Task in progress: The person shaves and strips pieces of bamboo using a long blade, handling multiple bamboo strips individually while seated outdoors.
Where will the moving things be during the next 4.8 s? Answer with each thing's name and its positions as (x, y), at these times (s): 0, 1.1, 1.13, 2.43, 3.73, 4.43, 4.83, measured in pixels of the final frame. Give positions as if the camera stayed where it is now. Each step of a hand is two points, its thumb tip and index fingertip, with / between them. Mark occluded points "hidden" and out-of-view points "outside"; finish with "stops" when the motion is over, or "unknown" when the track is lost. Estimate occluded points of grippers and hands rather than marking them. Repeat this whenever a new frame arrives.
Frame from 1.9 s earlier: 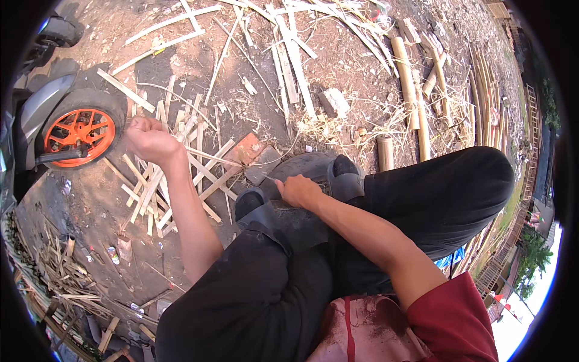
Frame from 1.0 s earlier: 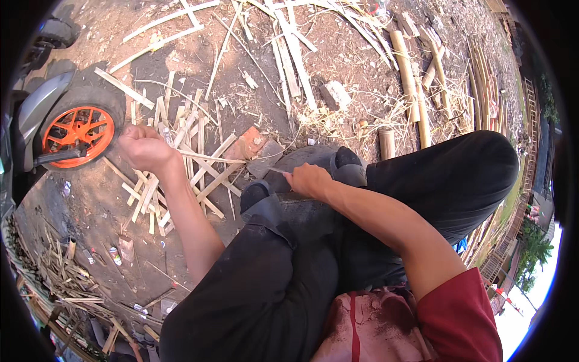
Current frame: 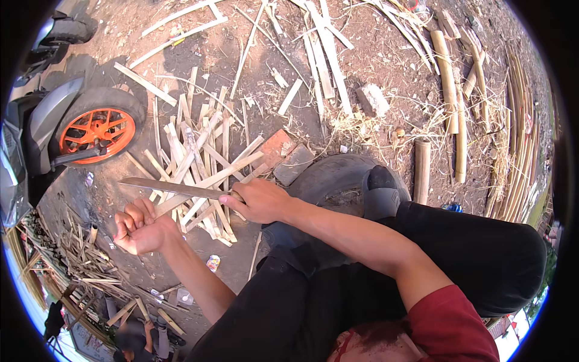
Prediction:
long machete blade: (181, 189) (160, 190) (161, 189) (205, 163) (287, 110) (287, 66) (186, 43)
flat bamboo strip: (208, 182) (202, 185) (201, 183) (198, 182) (191, 159) (251, 140) (218, 124)
left hand: (116, 221)/(131, 227) (122, 217)/(137, 227) (122, 216)/(137, 226) (118, 202)/(134, 210) (110, 232)/(118, 239) (173, 253)/(178, 245) (211, 117)/(196, 102)
right hand: (225, 198)/(247, 202) (199, 210)/(225, 223) (200, 210)/(225, 223) (230, 179)/(248, 200) (274, 133)/(281, 152) (258, 111)/(258, 115) (218, 150)/(221, 141)

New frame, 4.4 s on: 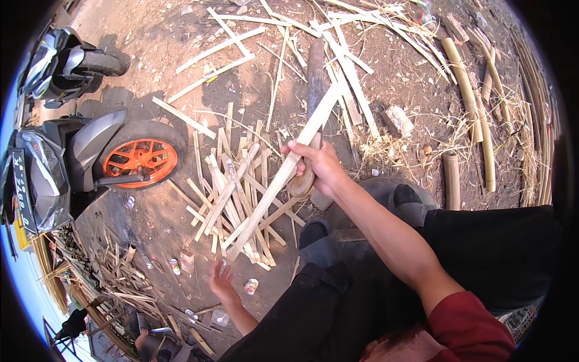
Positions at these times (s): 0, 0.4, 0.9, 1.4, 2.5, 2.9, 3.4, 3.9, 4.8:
long machete blade: (314, 100) (225, 83) (258, 113) (276, 125) (318, 171) (309, 174) (321, 175) (316, 168) (325, 190)
flat bamboo strip: (288, 167) (258, 153) (250, 184) (250, 192) (257, 160) (252, 169) (260, 171) (257, 178) (254, 175)
left hand: (212, 270)/(218, 263) (252, 147)/(239, 135) (219, 188)/(226, 180) (173, 197)/(197, 214) (194, 142)/(208, 158) (187, 167)/(200, 180) (193, 171)/(205, 185) (185, 176)/(197, 190) (182, 168)/(197, 180)
right hand: (293, 141)/(293, 145) (259, 175)/(261, 168) (276, 155)/(295, 159) (306, 154)/(316, 171) (321, 178)/(331, 194) (317, 181)/(324, 198) (321, 183)/(331, 198) (319, 177)/(333, 188) (331, 190)/(343, 205)

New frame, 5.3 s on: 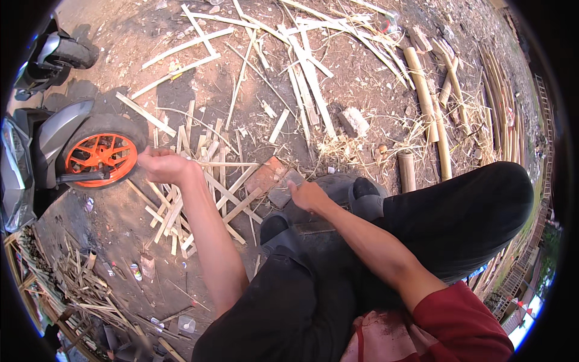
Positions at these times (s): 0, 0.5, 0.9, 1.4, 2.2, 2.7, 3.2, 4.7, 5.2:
long machete blade: (283, 182) (232, 161) (271, 168) (264, 162) (155, 130) (154, 152) (255, 163) (219, 146) (210, 145)
left hand: (144, 154)/(158, 159) (153, 159)/(167, 169) (152, 163)/(167, 178) (139, 189)/(161, 178) (185, 176)/(176, 170) (182, 180)/(177, 179) (186, 171)/(181, 170) (169, 173)/(168, 174) (167, 168)/(166, 170)
right hand: (290, 183)/(302, 204) (252, 178)/(266, 197) (277, 176)/(289, 196) (270, 167)/(280, 187) (206, 161)/(212, 193) (219, 188)/(238, 211) (269, 180)/(275, 201) (251, 163)/(266, 187) (239, 160)/(249, 182)

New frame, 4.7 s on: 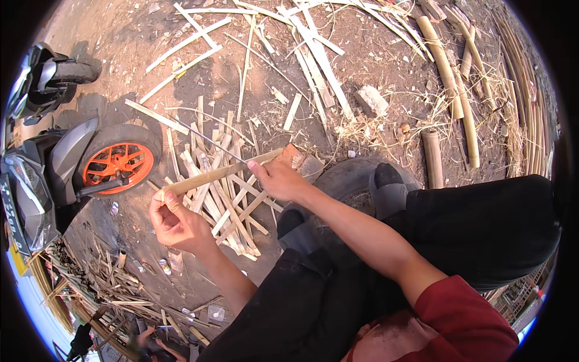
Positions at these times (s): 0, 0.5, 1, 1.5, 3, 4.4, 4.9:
long machete blade: (222, 148) (211, 150) (270, 163) (292, 156) (224, 132) (255, 180) (253, 167)
flat bamboo strip: (217, 174) (210, 172) (213, 189) (210, 188) (220, 184) (225, 203) (219, 186)
left hand: (167, 192)/(167, 190) (164, 187)/(166, 187) (156, 222)/(158, 223) (158, 212)/(159, 213) (193, 188)/(199, 184) (159, 232)/(179, 234) (156, 204)/(177, 208)
right hand: (256, 162)/(276, 183) (241, 162)/(257, 181) (278, 167)/(293, 180) (302, 162)/(317, 178) (249, 165)/(264, 161) (278, 184)/(297, 193) (287, 178)/(305, 190)

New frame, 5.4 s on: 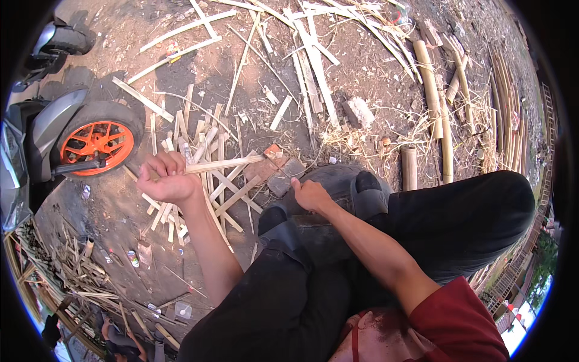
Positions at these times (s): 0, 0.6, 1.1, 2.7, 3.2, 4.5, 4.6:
long machete blade: (280, 170) (269, 171) (277, 177) (292, 180) (241, 162) (267, 168) (288, 175)
flat bamboo strip: (213, 166) (208, 173) (208, 174) (213, 176) (214, 173) (214, 176) (213, 178)
left hand: (136, 166)/(157, 176) (129, 179)/(149, 188) (131, 176)/(148, 186) (132, 176)/(152, 193) (140, 171)/(166, 185) (144, 180)/(166, 197) (141, 179)/(163, 196)
right hand: (293, 178)/(301, 198) (285, 181)/(297, 200) (289, 183)/(298, 194) (296, 184)/(308, 197) (270, 181)/(282, 201) (279, 177)/(289, 193) (293, 178)/(302, 194)

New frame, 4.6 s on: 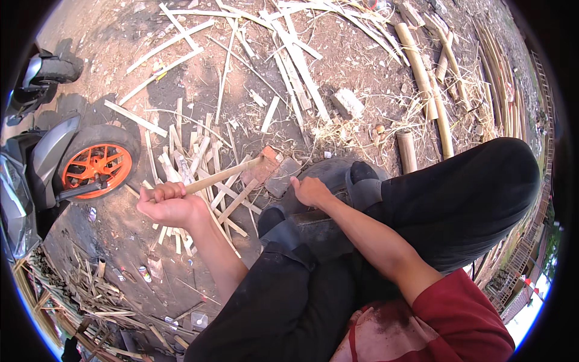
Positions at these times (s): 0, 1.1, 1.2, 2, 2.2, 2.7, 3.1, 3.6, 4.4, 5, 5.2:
long machete blade: (284, 173) (211, 155) (216, 159) (215, 146) (258, 162) (248, 159) (241, 154) (288, 173) (308, 136) (319, 107) (319, 107)
flat bamboo strip: (206, 182) (198, 172) (198, 172) (212, 171) (213, 177) (206, 176) (209, 174) (203, 179) (175, 187) stops
left hand: (137, 189)/(160, 203) (134, 188)/(161, 187) (135, 180)/(167, 183) (141, 189)/(176, 191) (138, 197)/(171, 198) (134, 198)/(163, 198) (135, 204)/(163, 203) (130, 206)/(155, 201) (184, 280)/(196, 274) (258, 265)/(254, 268) (265, 264)/(261, 267)
right hand: (289, 175)/(301, 190) (245, 177)/(256, 193) (252, 177)/(265, 193) (251, 170)/(260, 186) (266, 172)/(278, 192) (270, 173)/(282, 191) (269, 177)/(282, 193) (290, 173)/(303, 184) (297, 159)/(308, 168) (287, 126)/(298, 112) (291, 122)/(305, 114)

